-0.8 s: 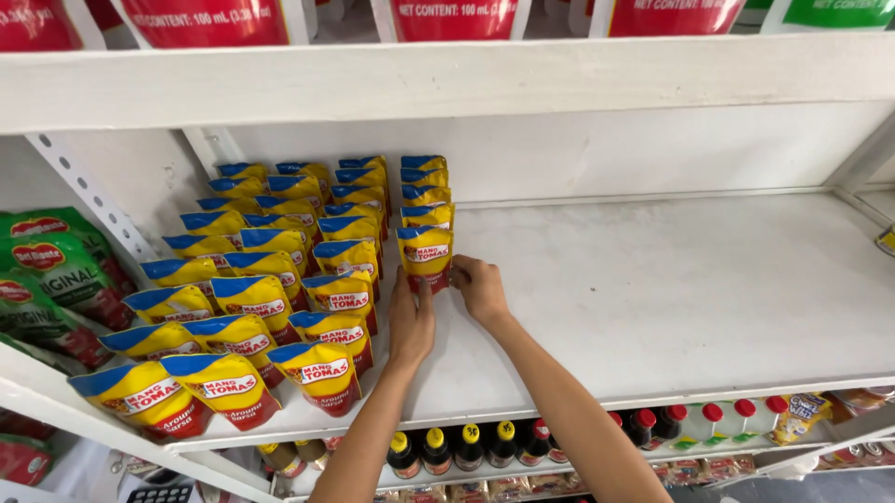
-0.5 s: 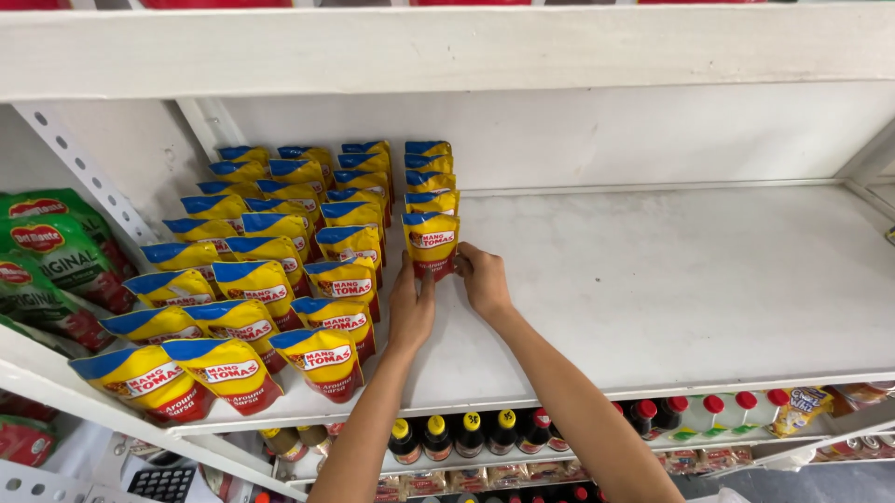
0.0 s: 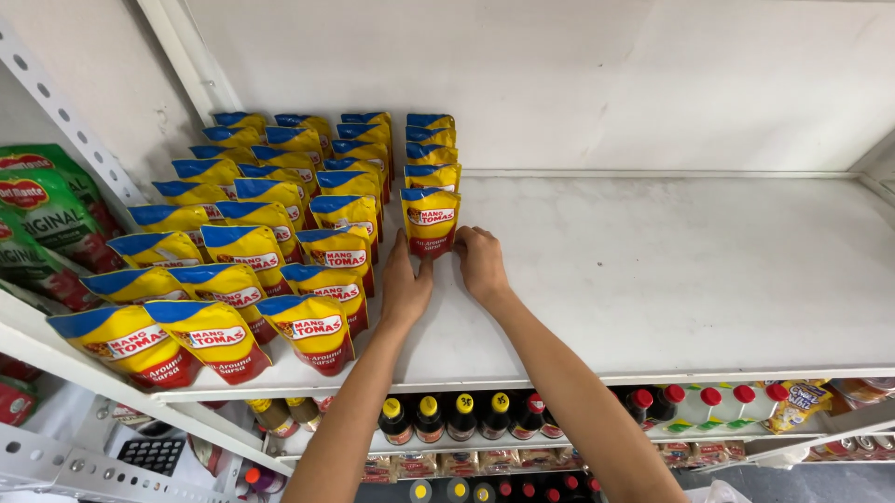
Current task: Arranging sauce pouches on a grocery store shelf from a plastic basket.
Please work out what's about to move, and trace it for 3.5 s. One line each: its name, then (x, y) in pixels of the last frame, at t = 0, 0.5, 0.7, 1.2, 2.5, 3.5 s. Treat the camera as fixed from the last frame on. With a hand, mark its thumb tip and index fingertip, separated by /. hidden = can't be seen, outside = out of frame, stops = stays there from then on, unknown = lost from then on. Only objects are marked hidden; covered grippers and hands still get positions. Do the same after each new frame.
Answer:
left hand: (429, 258)/(399, 228) (424, 259)/(399, 228) (425, 261)/(396, 229) (429, 268)/(400, 237) outside outside
right hand: (460, 247)/(454, 240) (460, 248)/(455, 243) (461, 254)/(455, 247) (467, 265)/(465, 236) outside outside

